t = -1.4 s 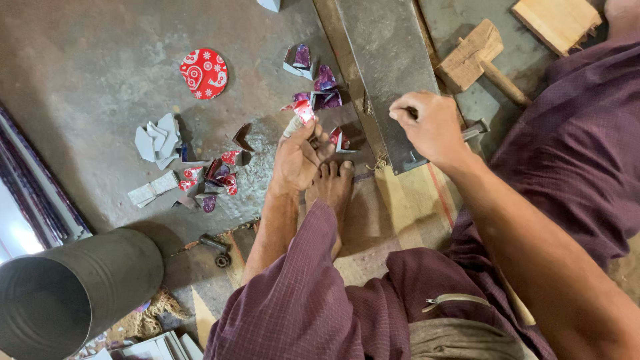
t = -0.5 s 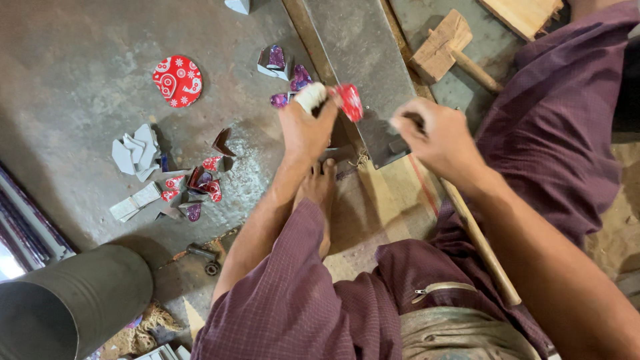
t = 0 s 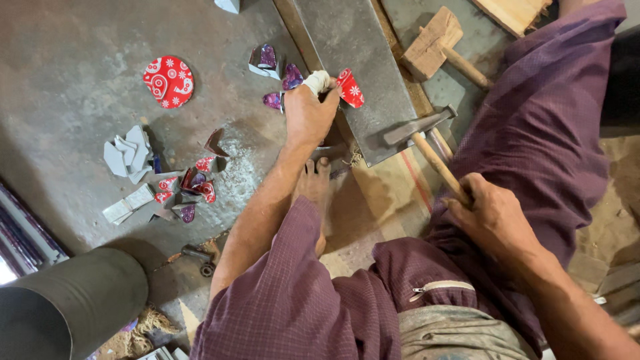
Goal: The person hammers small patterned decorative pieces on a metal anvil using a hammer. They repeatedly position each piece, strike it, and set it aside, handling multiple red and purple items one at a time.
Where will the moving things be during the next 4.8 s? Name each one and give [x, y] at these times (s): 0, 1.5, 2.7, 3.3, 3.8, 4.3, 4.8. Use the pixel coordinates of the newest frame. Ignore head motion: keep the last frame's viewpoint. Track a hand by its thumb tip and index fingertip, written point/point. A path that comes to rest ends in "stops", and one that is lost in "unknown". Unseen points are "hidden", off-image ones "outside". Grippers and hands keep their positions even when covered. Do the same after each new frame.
metal hammer with wooden handle: [436, 162] [397, 126] [581, 190] [468, 107] [419, 137] stops
red patterned folded metal piece: [349, 89] [352, 94] [232, 145] [133, 82] [336, 63] [331, 62] [320, 61]
left hand: [338, 88]/[334, 84] [345, 97]/[343, 81] [234, 145]/[236, 138] [131, 91]/[123, 78] [334, 44]/[330, 37] [323, 58]/[315, 55] [312, 63]/[309, 64]
right hand: [448, 202]/[464, 194] [415, 164]/[423, 152] [575, 244]/[605, 245] [475, 139]/[490, 138] [430, 143]/[431, 139] [398, 79]/[391, 79] [370, 76]/[368, 79]

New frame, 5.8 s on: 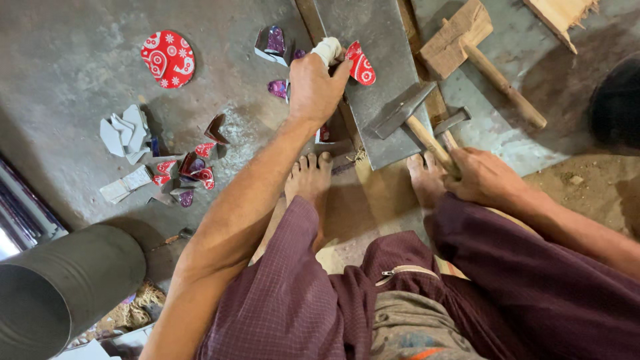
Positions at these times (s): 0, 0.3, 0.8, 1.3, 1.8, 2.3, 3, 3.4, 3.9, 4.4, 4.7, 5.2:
metal hammer with wooden handle: [430, 143] [438, 119] [430, 84] [434, 83] [422, 93] [418, 95] [416, 104] [420, 155] [431, 156] stops
red patterned folded metal piece: [360, 65] [368, 69] [363, 57] [365, 69] [365, 74] [367, 74] [364, 73] [180, 109] [182, 129] [183, 148] stops
left hand: [350, 61]/[341, 58] [352, 63]/[344, 61] [346, 57]/[336, 56] [353, 64]/[347, 59] [351, 68]/[347, 58] [350, 71]/[347, 56] [348, 70]/[345, 57] [188, 97]/[188, 94] [206, 119]/[209, 127] [172, 152]/[149, 149] [301, 127]/[278, 135] [302, 139]/[298, 129]
right hand: [441, 177]/[451, 162] [458, 145]/[472, 139] [450, 126]/[461, 121] [453, 127]/[470, 125] [439, 129]/[455, 124] [436, 135]/[454, 131] [428, 138]/[446, 129] [450, 149]/[450, 142] [464, 123]/[451, 121] [448, 129]/[452, 135] [426, 110]/[422, 109] [359, 95]/[365, 89]

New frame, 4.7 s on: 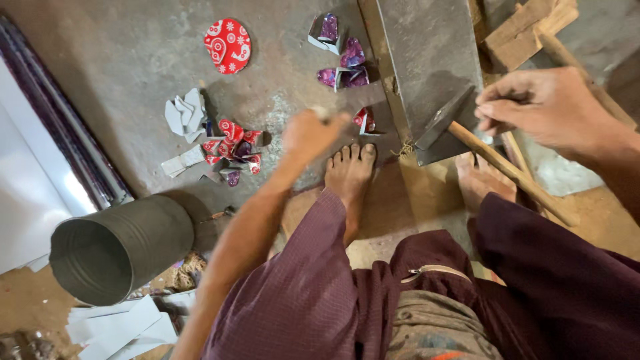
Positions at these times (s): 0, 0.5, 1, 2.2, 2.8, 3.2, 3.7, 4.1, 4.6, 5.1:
metal hammer with wooden handle: [482, 150] [482, 150] [482, 150] [489, 133] [468, 98] [461, 98] [461, 103] [513, 94] [487, 150] [487, 150]
red patterned folded metal piece: [362, 119] [351, 123] [404, 99] [409, 66] [411, 74] [409, 77] [408, 72] [411, 76] [415, 88] [405, 70]
left hand: [347, 117]/[323, 124] [346, 130]/[344, 119] [402, 78]/[402, 75] [401, 61]/[392, 53] [403, 74]/[402, 56] [401, 75]/[400, 59] [399, 73]/[396, 65] [401, 74]/[395, 68] [412, 67]/[413, 62] [396, 68]/[389, 53]
right hand: [485, 104]/[480, 103] [411, 86]/[418, 80] [408, 108]/[411, 111] [509, 156]/[539, 155] [499, 136]/[513, 127] [499, 135]/[513, 131] [490, 144]/[504, 153] [507, 138]/[520, 120] [507, 152]/[498, 158] [485, 109]/[487, 114]

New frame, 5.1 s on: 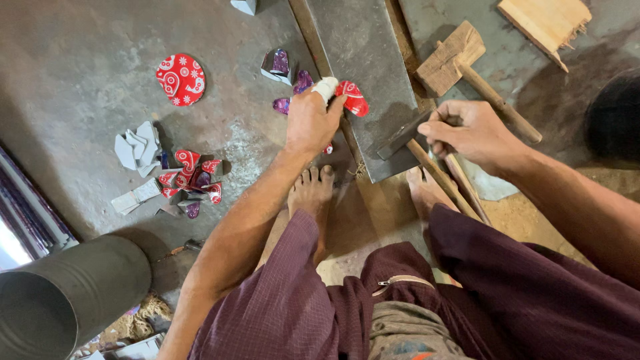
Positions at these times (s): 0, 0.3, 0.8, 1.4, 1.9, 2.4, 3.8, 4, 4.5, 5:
metal hammer with wooden handle: [431, 166] [431, 166] [431, 166] [428, 159] [419, 115] [409, 112] [413, 154] [427, 162] stops
red patterned folded metal piece: [352, 98] [339, 95] [338, 84] [359, 91] [360, 96] [360, 98] [256, 112] [236, 136] [223, 141] [223, 141]
red patterned folded metal piece: [328, 149] [328, 149] [328, 149] [328, 149] [328, 149] [328, 149] [328, 149] [328, 149] [308, 133] [305, 93]
left hand: [343, 96]/[337, 83] [330, 93]/[323, 81] [329, 84]/[321, 80] [351, 87]/[343, 84] [351, 93]/[347, 86] [352, 92]/[346, 86] [247, 106]/[238, 107] [249, 130]/[227, 130] [309, 133]/[308, 130] [307, 98]/[308, 94]
right hand: [424, 129]/[427, 133] [394, 115]/[396, 115] [356, 110]/[369, 98] [445, 191]/[459, 182] [443, 146]/[460, 140] [430, 141]/[446, 133] [435, 169]/[436, 183] [451, 145]/[443, 143] [424, 139]/[425, 143] [358, 112]/[377, 102]

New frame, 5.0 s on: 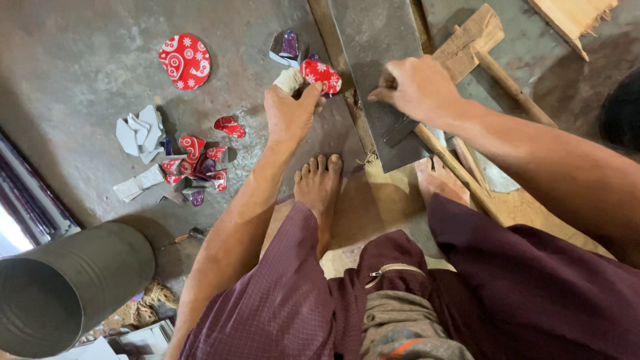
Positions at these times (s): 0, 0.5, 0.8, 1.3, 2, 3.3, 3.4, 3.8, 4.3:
metal hammer with wooden handle: [441, 153] [441, 153] [444, 135] [430, 105] [422, 106] [500, 119] [426, 109] [447, 158] [447, 158]
red patterned folded metal piece: [321, 76] [372, 76] [375, 79] [377, 82] [375, 83] [377, 82] [376, 80] [385, 95] [363, 78]
left hand: [317, 83]/[318, 79] [362, 75]/[358, 69] [361, 77]/[359, 71] [364, 79]/[362, 73] [365, 83]/[361, 74] [366, 82]/[361, 73] [364, 86]/[361, 74] [377, 83]/[369, 79] [351, 76]/[344, 69]
right hand: [370, 99]/[389, 89] [438, 135]/[460, 125] [460, 163]/[483, 160] [448, 137]/[462, 130] [447, 138]/[464, 131] [458, 143]/[460, 131] [443, 140]/[455, 136] [452, 129]/[452, 147] [426, 128]/[419, 129]

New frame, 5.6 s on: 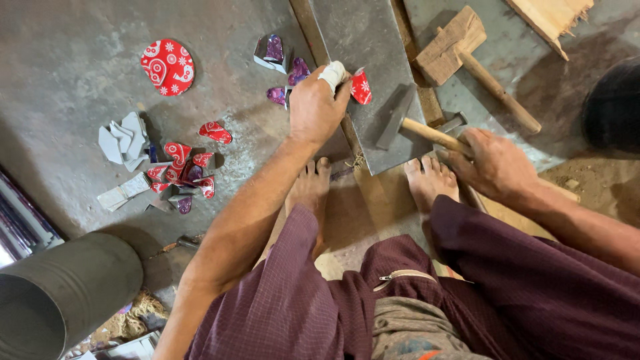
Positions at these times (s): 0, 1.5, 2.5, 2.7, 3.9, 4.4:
metal hammer with wooden handle: [434, 136] [404, 113] [420, 148] stops
red patterned folded metal piece: hidden hidden hidden hidden [258, 71] [255, 101]
left hand: [350, 83]/[345, 81] [352, 90]/[345, 85] [191, 131]/[183, 134] [175, 142]/[161, 135] [252, 77]/[250, 75] [255, 112]/[256, 107]
right hand: [446, 156]/[465, 152] [421, 134]/[434, 123] [456, 124]/[451, 122] [454, 126]/[458, 126] [420, 95]/[422, 100] [440, 71]/[434, 74]

